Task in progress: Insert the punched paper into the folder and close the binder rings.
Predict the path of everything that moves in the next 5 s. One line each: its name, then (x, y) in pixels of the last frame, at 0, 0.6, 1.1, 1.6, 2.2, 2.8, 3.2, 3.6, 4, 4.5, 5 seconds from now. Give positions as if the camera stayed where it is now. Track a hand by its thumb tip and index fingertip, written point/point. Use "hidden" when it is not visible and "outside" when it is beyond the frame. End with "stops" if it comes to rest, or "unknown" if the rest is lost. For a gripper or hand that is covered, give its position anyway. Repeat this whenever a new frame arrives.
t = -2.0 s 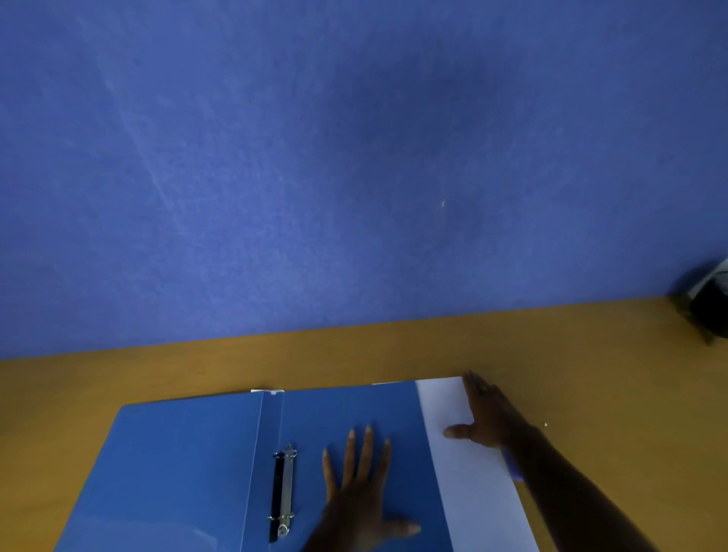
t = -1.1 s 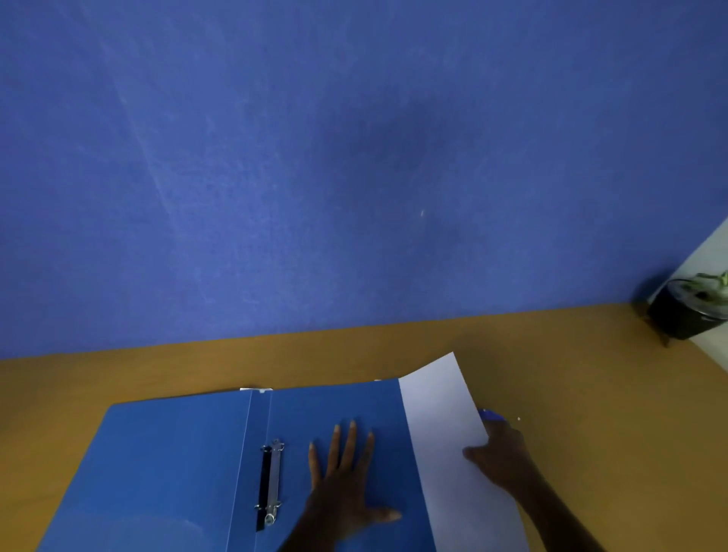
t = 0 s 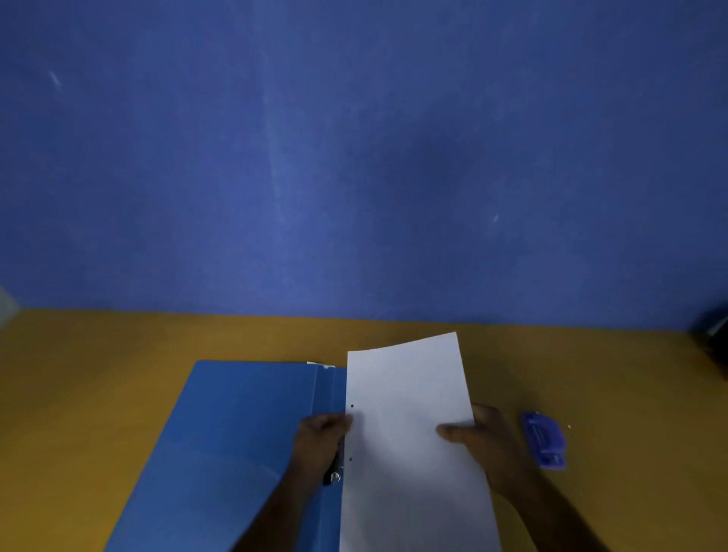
white punched paper sheets: (413, 450) (398, 453) (400, 452) (396, 455) (402, 455) (407, 455) (404, 460) (401, 461) (397, 450) stops
binder ring mechanism with black clamp bar: (333, 464) (333, 464) (333, 464) (333, 464) (333, 464) (333, 464) (333, 464) (333, 464) (333, 464) (334, 448) (336, 450)
left hand: (351, 421)/(354, 428) (344, 423)/(340, 439) (345, 416)/(339, 431) (343, 418)/(339, 433) (343, 451)/(339, 440) (350, 444)/(342, 439) (348, 445)/(337, 440) (346, 445)/(337, 438) (343, 432)/(326, 427) (329, 471)/(328, 409) (329, 468)/(329, 408)
right hand: (437, 429)/(439, 410) (416, 421)/(417, 412) (418, 416)/(417, 409) (413, 420)/(410, 406) (421, 424)/(420, 414) (427, 433)/(432, 423) (421, 448)/(435, 435) (421, 449)/(451, 426) (369, 448)/(387, 405) (340, 461)/(353, 408) (340, 461)/(350, 408)

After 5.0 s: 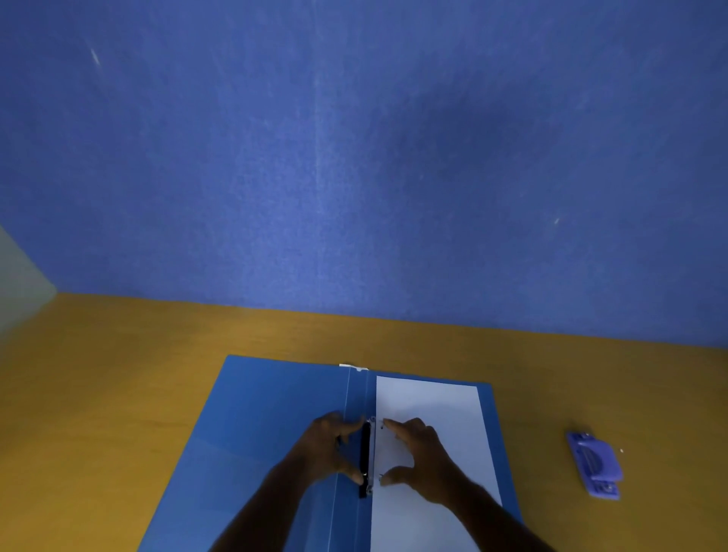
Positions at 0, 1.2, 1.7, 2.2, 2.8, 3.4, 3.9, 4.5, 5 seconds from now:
left hand: (364, 481)/(363, 415) (375, 443)/(352, 441) (374, 441)/(367, 444) (392, 444)/(375, 436) (395, 444)/(374, 432) (393, 455)/(381, 449) (393, 465)/(373, 418) (384, 501)/(373, 411) (384, 501)/(374, 416)
right hand: (377, 475)/(386, 418) (387, 481)/(394, 416) (384, 483)/(392, 416) (378, 493)/(392, 417) (368, 498)/(382, 414) (375, 505)/(384, 418) (373, 499)/(380, 424) (373, 492)/(382, 413) (373, 490)/(382, 413)

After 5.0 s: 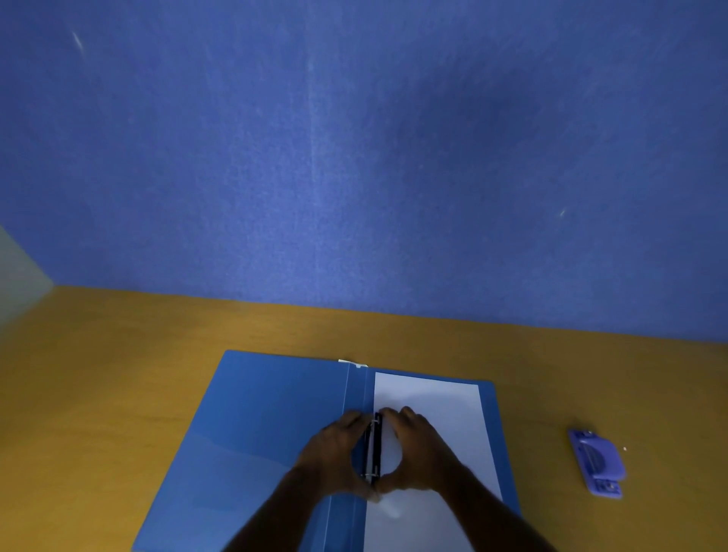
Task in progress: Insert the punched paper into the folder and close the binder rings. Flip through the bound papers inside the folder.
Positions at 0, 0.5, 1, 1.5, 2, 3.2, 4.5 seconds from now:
white punched paper sheets: (432, 463) (432, 463) (432, 463) (432, 463) (432, 468) (428, 476) (391, 464)
left hand: (381, 498)/(372, 412) (381, 505)/(371, 409) (385, 499)/(379, 416) (393, 479)/(375, 409) (457, 493)/(450, 471) (474, 470)/(472, 485) (305, 450)/(294, 452)
right hand: (370, 488)/(381, 409) (372, 494)/(382, 408) (371, 486)/(375, 411) (379, 483)/(386, 406) (479, 475)/(502, 474) (494, 498)/(482, 483) (484, 496)/(495, 489)

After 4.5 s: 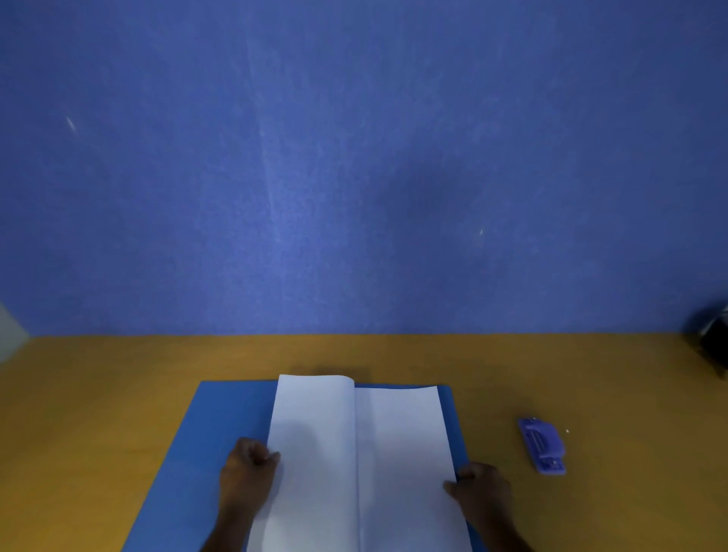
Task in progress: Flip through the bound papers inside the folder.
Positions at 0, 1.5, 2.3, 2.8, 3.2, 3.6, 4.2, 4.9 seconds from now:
white punched paper sheets: (358, 467) (352, 467) (351, 462) (351, 462) (320, 462) (303, 462) (316, 456) (393, 457)
left hand: (276, 460)/(265, 460) (291, 452)/(273, 472) (269, 460)/(253, 441) (271, 455)/(253, 439) (264, 455)/(275, 441) (282, 422)/(287, 438) (293, 446)/(290, 426) (433, 479)/(410, 451)
right hand: (442, 483)/(453, 477) (284, 466)/(285, 474) (414, 471)/(470, 468) (415, 455)/(421, 469) (342, 438)/(345, 438) (291, 431)/(300, 461) (338, 413)/(348, 438) (438, 417)/(439, 426)

